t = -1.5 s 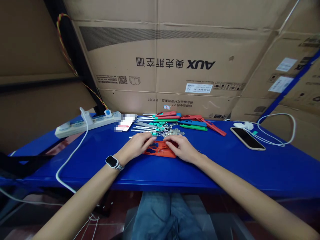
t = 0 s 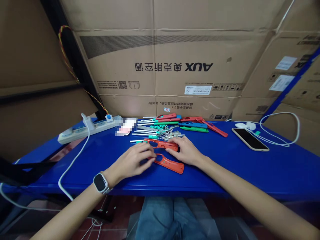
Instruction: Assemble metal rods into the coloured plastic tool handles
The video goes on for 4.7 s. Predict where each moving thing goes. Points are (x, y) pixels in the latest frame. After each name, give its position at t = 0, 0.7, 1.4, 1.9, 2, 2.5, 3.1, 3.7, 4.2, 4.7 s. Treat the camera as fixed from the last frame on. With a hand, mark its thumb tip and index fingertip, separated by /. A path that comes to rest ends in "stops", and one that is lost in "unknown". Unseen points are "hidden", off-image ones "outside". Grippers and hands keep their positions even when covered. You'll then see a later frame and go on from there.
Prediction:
red plastic handle half (inner side): (163, 145) (151, 129) (149, 133) (158, 150) stops
left hand: (153, 159)/(156, 159) (146, 134)/(147, 129) (144, 136)/(145, 133) (153, 153)/(153, 150) (152, 154)/(153, 150) (146, 141)/(148, 142) (155, 140)/(153, 141) (149, 129)/(152, 130) (155, 125)/(155, 126) (156, 126)/(162, 121)
right hand: (166, 149)/(167, 145) (166, 142)/(166, 143) (158, 145)/(158, 147) (162, 137)/(161, 139) (159, 138)/(158, 140) (169, 139)/(168, 141) (170, 142)/(171, 141) (168, 132)/(168, 132) (172, 130)/(171, 130) (171, 128)/(170, 127)

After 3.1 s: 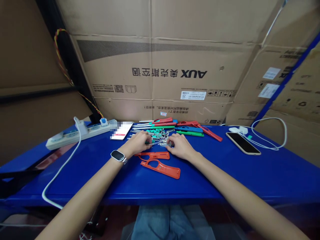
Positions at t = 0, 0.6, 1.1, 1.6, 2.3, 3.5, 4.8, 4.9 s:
left hand: (151, 145)/(150, 146) (145, 134)/(149, 134) (151, 130)/(152, 130) (153, 130)/(159, 126) (151, 135)/(154, 135) (145, 133)/(147, 133) stops
right hand: (167, 147)/(168, 146) (165, 137)/(165, 136) (168, 134)/(168, 135) (167, 133)/(167, 132) (168, 139)/(169, 137) (175, 135)/(173, 138) stops

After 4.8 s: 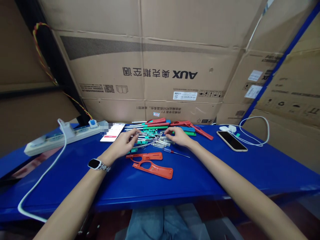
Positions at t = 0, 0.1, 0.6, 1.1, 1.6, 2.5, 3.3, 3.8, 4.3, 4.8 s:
metal rod with green collar and wires: (140, 147) (140, 146) (140, 146) (140, 146) (140, 146) (138, 147) (141, 148) (142, 149) (132, 155) (130, 155)
left hand: (139, 135)/(142, 135) (139, 135)/(142, 135) (140, 137)/(143, 137) (140, 136)/(143, 136) (140, 137)/(142, 137) (140, 137)/(142, 137) (143, 149)/(147, 149) (149, 147)/(151, 148) (155, 144)/(156, 145) (155, 144)/(156, 147)
right hand: (167, 136)/(164, 136) (167, 136)/(164, 137) (166, 134)/(162, 133) (165, 131)/(162, 131) (162, 143)/(163, 138) (163, 144)/(164, 142) (156, 143)/(159, 146) (156, 144)/(160, 147) (160, 139)/(162, 142) (159, 143)/(159, 145)

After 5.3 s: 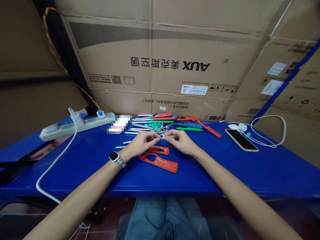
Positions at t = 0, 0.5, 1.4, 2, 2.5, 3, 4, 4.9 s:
metal rod with green collar and wires: (135, 147) (135, 146) (135, 146) (136, 146) (137, 145) (136, 146) (140, 146) (142, 143)
left hand: (161, 139)/(161, 142) (161, 139)/(161, 142) (161, 138)/(161, 140) (159, 138)/(160, 139) (160, 140)/(160, 141) (162, 141)/(160, 143) (157, 153)/(157, 146) (154, 141)/(153, 143)

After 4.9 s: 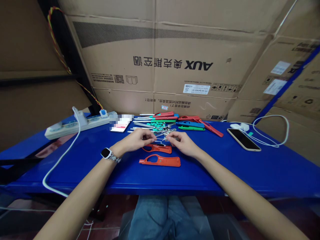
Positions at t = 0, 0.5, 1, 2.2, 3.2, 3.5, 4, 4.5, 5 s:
metal rod with green collar and wires: (145, 142) (145, 144) (146, 146) (148, 147) (130, 148) stops
small clear plastic cylinder: (170, 139) (167, 145) (165, 146) (168, 144) (168, 148) stops
left hand: (156, 140)/(156, 142) (148, 145)/(150, 146) (157, 155)/(156, 147) (162, 158)/(160, 147) (160, 152)/(160, 151) (158, 149)/(160, 150) (158, 151)/(159, 153) (155, 150)/(159, 150) (153, 146)/(157, 144)
right hand: (166, 138)/(166, 141) (162, 145)/(162, 145) (161, 146)/(160, 147) (166, 146)/(166, 144) (166, 149)/(165, 149) stops

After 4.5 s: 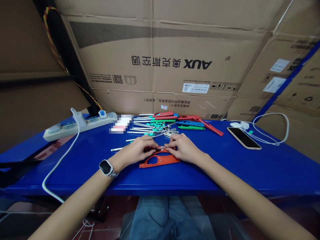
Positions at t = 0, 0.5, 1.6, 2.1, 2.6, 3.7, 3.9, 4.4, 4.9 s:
left hand: (155, 150)/(159, 150) (153, 146)/(157, 144) (150, 146)/(151, 148) (150, 146)/(151, 149) (152, 145)/(153, 147) stops
right hand: (166, 149)/(165, 150) (167, 149)/(165, 148) (158, 146)/(157, 148) (158, 146)/(157, 148) (160, 145)/(157, 147) (161, 147)/(159, 149) (161, 147)/(159, 149) (164, 147)/(161, 150) (163, 148)/(163, 151)

